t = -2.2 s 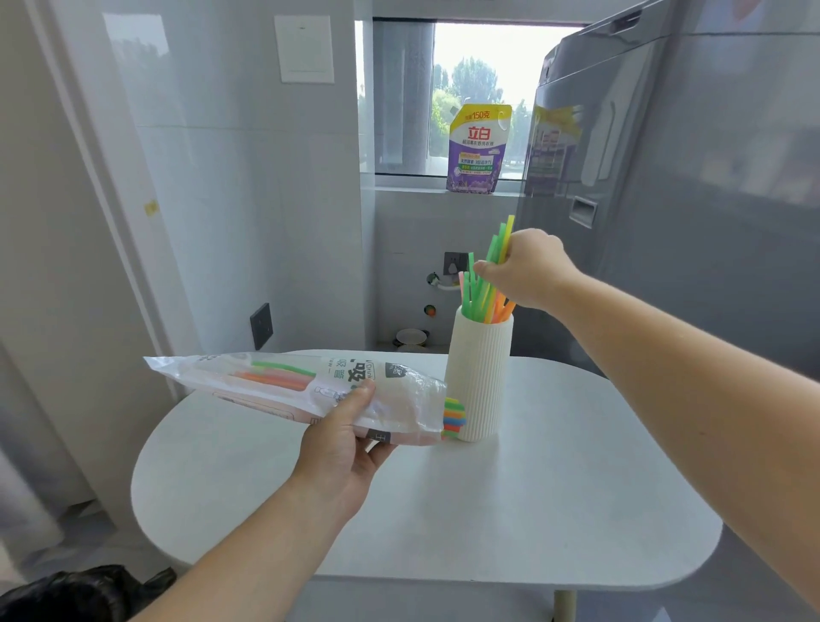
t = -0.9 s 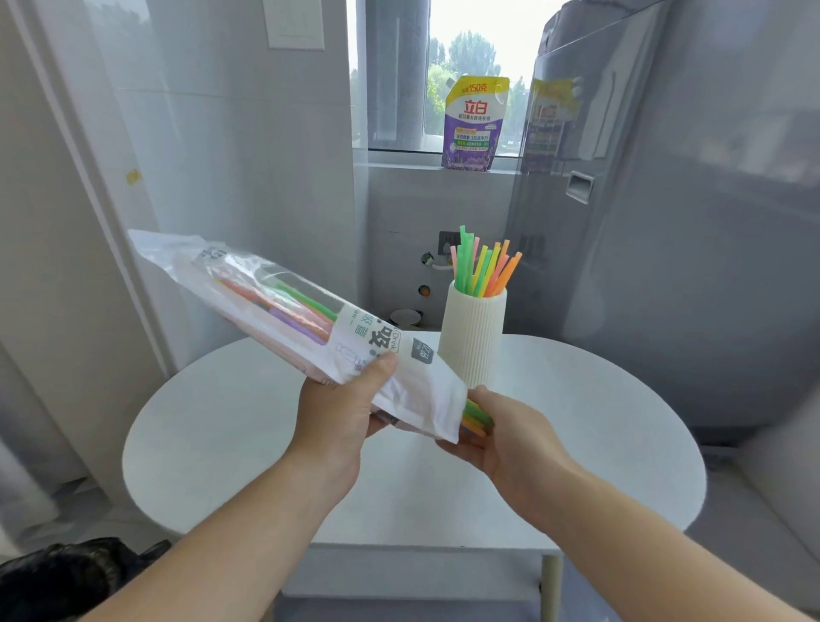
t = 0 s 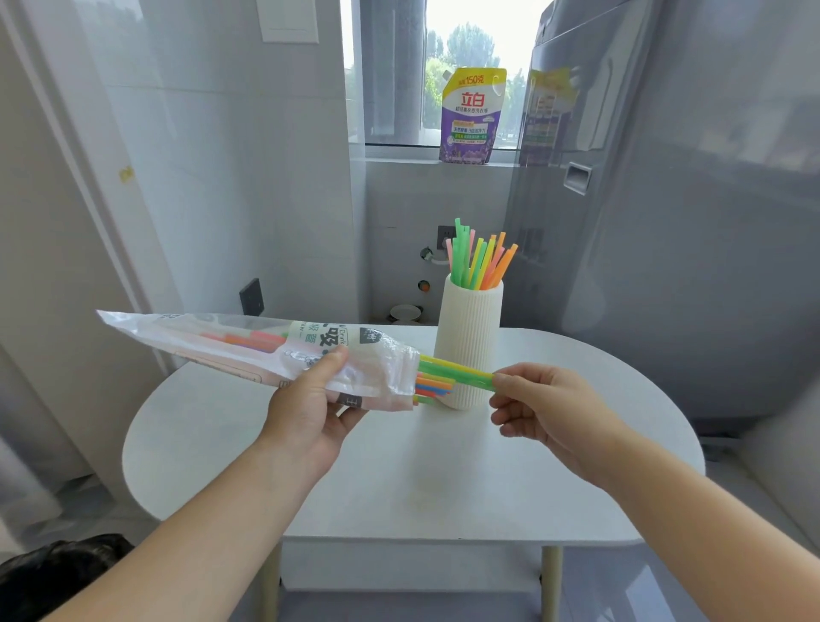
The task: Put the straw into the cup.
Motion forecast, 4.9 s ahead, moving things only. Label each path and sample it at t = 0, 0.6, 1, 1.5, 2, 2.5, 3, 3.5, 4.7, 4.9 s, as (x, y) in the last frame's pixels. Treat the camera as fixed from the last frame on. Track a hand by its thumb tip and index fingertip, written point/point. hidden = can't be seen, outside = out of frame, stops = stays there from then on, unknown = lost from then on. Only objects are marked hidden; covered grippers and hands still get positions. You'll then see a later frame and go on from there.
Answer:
clear plastic straw bag: (273, 355) (278, 359) (286, 361) (255, 361) (285, 365) (302, 364) (304, 364) (307, 364) (305, 358) (306, 357)
bunch of green and yellow straws: (416, 363) (426, 351) (437, 346) (520, 300) (601, 239) (582, 212) (529, 180) (484, 237) hidden hidden
left hand: (351, 348)/(344, 338) (355, 344)/(354, 337) (364, 345)/(358, 340) (329, 338)/(326, 334) (360, 351)/(352, 343) (372, 356)/(367, 346) (373, 356)/(366, 346) (373, 356)/(369, 346) (377, 352)/(375, 341) (377, 352)/(374, 340)
right hand: (492, 383)/(485, 388) (470, 356)/(461, 370) (465, 335)/(449, 338) (561, 272)/(541, 291) (627, 208)/(603, 228) (589, 181)/(578, 202) (517, 141)/(519, 165) (461, 217)/(492, 247) (450, 393)/(449, 389) (470, 389)/(463, 391)

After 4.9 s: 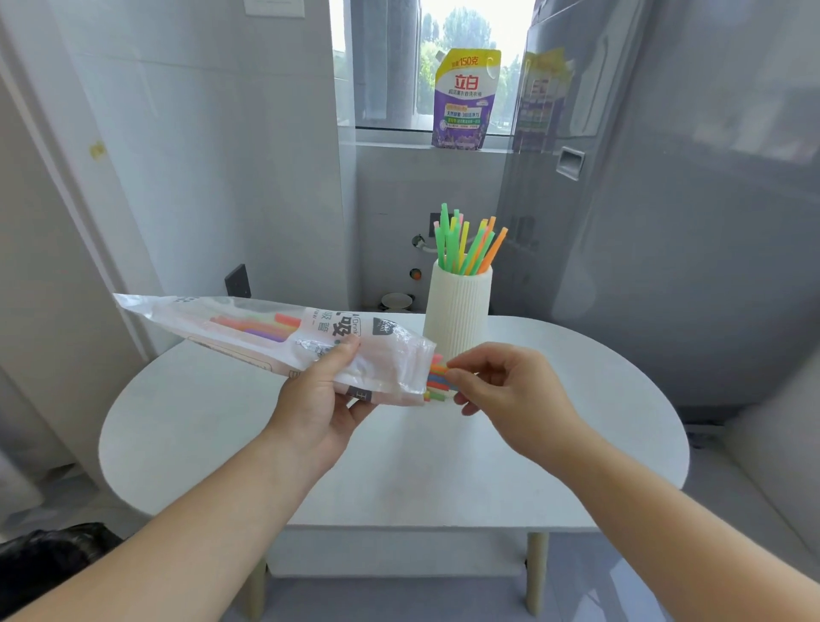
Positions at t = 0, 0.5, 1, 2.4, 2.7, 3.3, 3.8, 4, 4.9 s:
clear plastic straw bag: (287, 342) (279, 344) (268, 345) (283, 351) (278, 351) (264, 348) (251, 348) (255, 350) (291, 356)
bunch of blue, orange and yellow straws: (437, 376) (435, 368) (437, 364) (460, 335) (473, 330) (524, 308) (599, 268) (616, 238) (555, 167)
left hand: (361, 338)/(359, 325) (354, 336)/(348, 325) (346, 335)/(338, 323) (358, 334)/(351, 324) (355, 334)/(349, 325) (341, 327)/(332, 318) (327, 327)/(319, 321) (331, 332)/(325, 325) (358, 344)/(354, 332)
right hand: (455, 376)/(449, 378) (467, 364)/(461, 360) (472, 358)/(463, 357) (476, 311)/(468, 317) (483, 306)/(476, 312) (537, 283)/(521, 295) (631, 230)/(616, 244) (639, 206)/(625, 217) (543, 145)/(547, 164)

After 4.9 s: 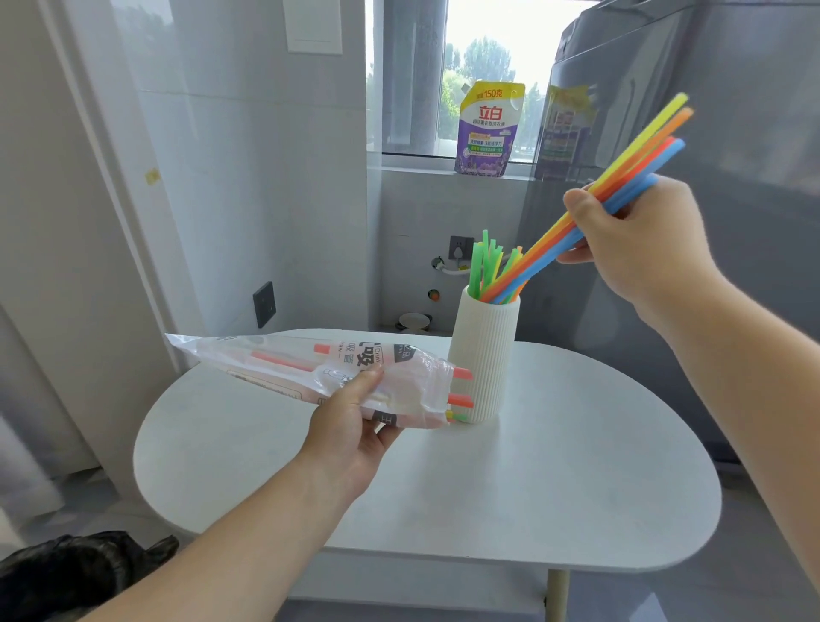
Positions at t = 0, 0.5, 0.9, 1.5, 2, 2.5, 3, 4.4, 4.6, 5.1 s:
clear plastic straw bag: (323, 377) (324, 377) (326, 375) (323, 364) (332, 339) (302, 358) (310, 362) (320, 370) (320, 369) (304, 367)
bunch of blue, orange and yellow straws: (588, 207) (506, 237) (501, 275) stops
bunch of pink, purple and green straws: hidden hidden hidden (462, 402) (483, 440) (460, 403) (466, 398) (490, 364) (492, 361) (518, 346)
left hand: (388, 368)/(383, 355) (387, 370)/(388, 359) (388, 367)/(389, 356) (388, 364)/(387, 349) (406, 364)/(389, 337) (376, 360)/(369, 346) (384, 364)/(378, 352) (395, 359)/(389, 344) (394, 358)/(386, 345) (376, 353)/(375, 344)
right hand: (577, 186)/(579, 202) (477, 227)/(507, 237) (478, 200)/(484, 161) (491, 331)/(479, 359) (485, 403)/(458, 418) (483, 396)/(471, 403) (509, 387)/(500, 397) (503, 345)/(490, 347) (503, 340)/(489, 344) (528, 328)/(516, 333)

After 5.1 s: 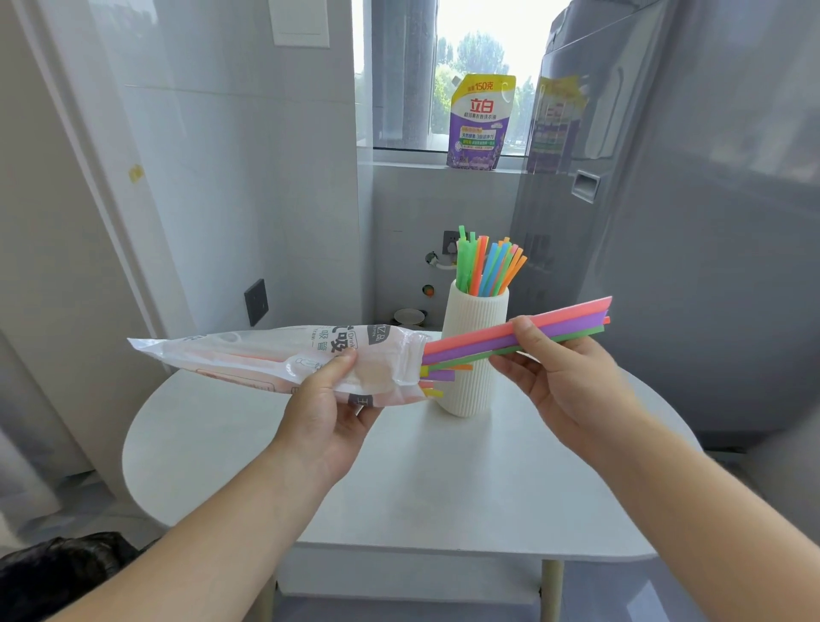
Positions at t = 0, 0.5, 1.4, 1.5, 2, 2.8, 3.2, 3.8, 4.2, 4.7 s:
clear plastic straw bag: (292, 363) (288, 363) (272, 365) (279, 366) (298, 370) (299, 367) (304, 367) stops
bunch of pink, purple and green straws: (506, 339) (518, 324) (603, 282) (608, 278) (622, 201) (593, 177) (570, 159) (589, 163) (539, 159) (502, 199)
bunch of orange, purple and pink straws: (439, 373) (444, 371) (427, 356) (435, 363) (450, 375) (451, 378) (455, 381) stops
left hand: (364, 348)/(364, 339) (358, 351)/(351, 339) (343, 353)/(335, 345) (348, 356)/(341, 347) (366, 360)/(360, 347) stops
right hand: (516, 320)/(504, 325) (534, 304)/(518, 309) (646, 250)/(628, 260) (646, 247)/(631, 255) (628, 181)/(622, 184) (588, 152)/(588, 148) (560, 139)/(558, 130) (578, 147)/(582, 160) (524, 137)/(529, 142) (484, 189)/(499, 193)

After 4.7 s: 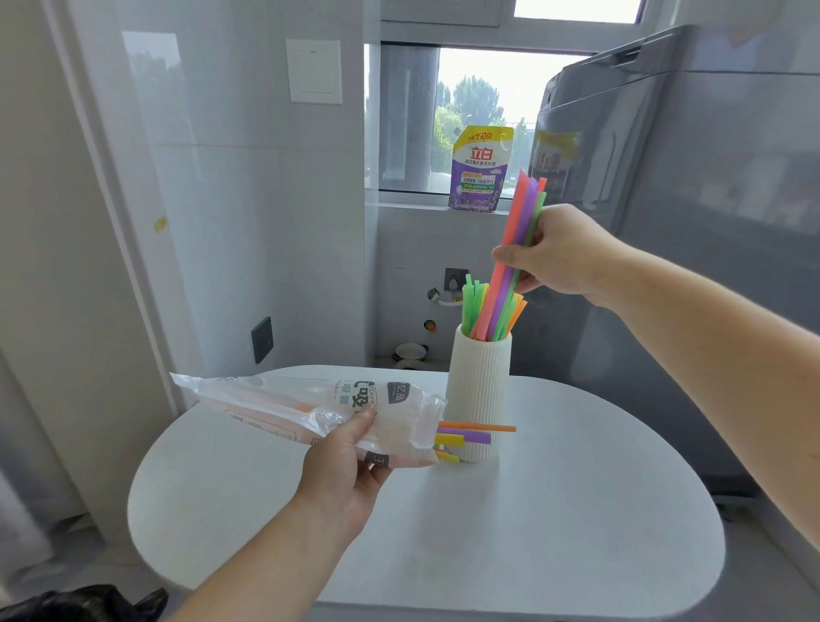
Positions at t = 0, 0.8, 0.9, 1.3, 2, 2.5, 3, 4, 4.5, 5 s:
clear plastic straw bag: (320, 415) (323, 414) (323, 414) (323, 414) (323, 414) (325, 413) (325, 413) (319, 410) (327, 383) (318, 394)
bunch of pink, purple and green straws: (511, 259) (508, 282) (506, 285) (507, 289) (502, 304) (497, 323) stops
bunch of orange, purple and pink straws: (469, 431) (470, 437) (471, 437) (470, 437) (471, 438) (472, 438) (474, 439) (470, 440) (478, 480) (467, 461)
left hand: (381, 409)/(372, 394) (385, 410)/(378, 395) (385, 410)/(380, 396) (384, 410)/(375, 394) (385, 409)/(380, 395) (386, 410)/(380, 394) (386, 410)/(379, 393) (380, 409)/(373, 390) (397, 411)/(382, 380) (387, 410)/(373, 385)
right hand: (493, 247)/(506, 250) (484, 276)/(507, 273) (480, 283)/(505, 281) (480, 286)/(497, 279) (496, 241)/(506, 201) (483, 274)/(483, 233) (483, 297)/(487, 287) (536, 314)/(529, 344) (479, 449)/(467, 477) (474, 452)/(463, 466)

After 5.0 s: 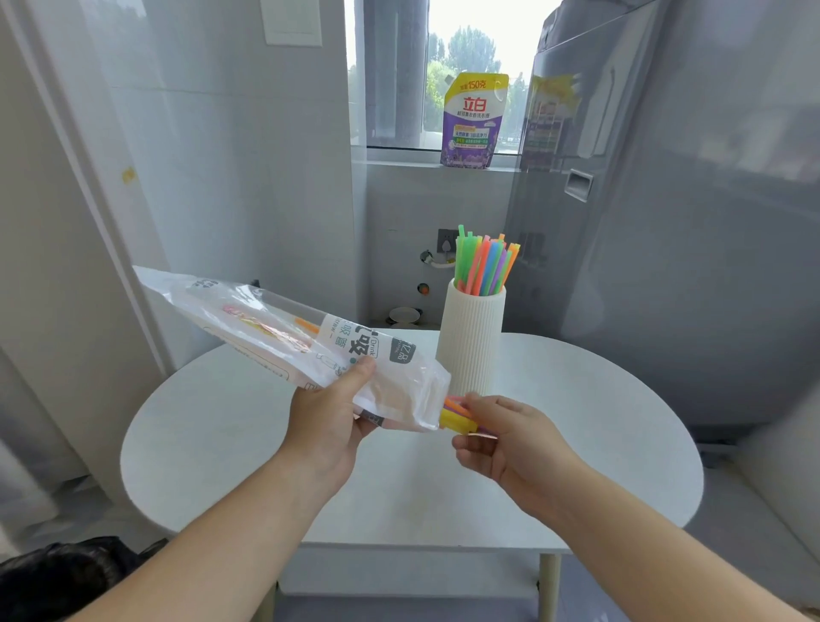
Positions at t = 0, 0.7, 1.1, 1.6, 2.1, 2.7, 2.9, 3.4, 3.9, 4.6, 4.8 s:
clear plastic straw bag: (304, 346) (307, 359) (311, 360) (327, 373) (328, 372) (325, 374) (322, 373) (293, 372) (304, 373) (318, 371) (324, 373)
bunch of orange, purple and pink straws: (455, 408) (456, 396) (467, 385) (481, 368) (485, 370) (491, 352) (498, 348) (547, 317) (602, 280) (667, 222) (670, 217)
left hand: (374, 361)/(360, 337) (373, 366)/(366, 350) (376, 365)/(372, 350) (392, 369)/(394, 359) (392, 368)/(395, 359) (388, 367)/(390, 355) (388, 365)/(390, 355) (362, 361)/(359, 353) (365, 365)/(362, 356) (381, 364)/(376, 355) (386, 366)/(384, 358)
right hand: (461, 399)/(451, 413) (480, 398)/(473, 395) (501, 393)/(497, 394) (495, 362)/(488, 350) (484, 363)/(473, 356) (493, 342)/(468, 343) (502, 338)/(481, 339) (559, 306)/(538, 305) (623, 261)/(599, 266) (669, 207)/(651, 215) (670, 202)/(654, 211)

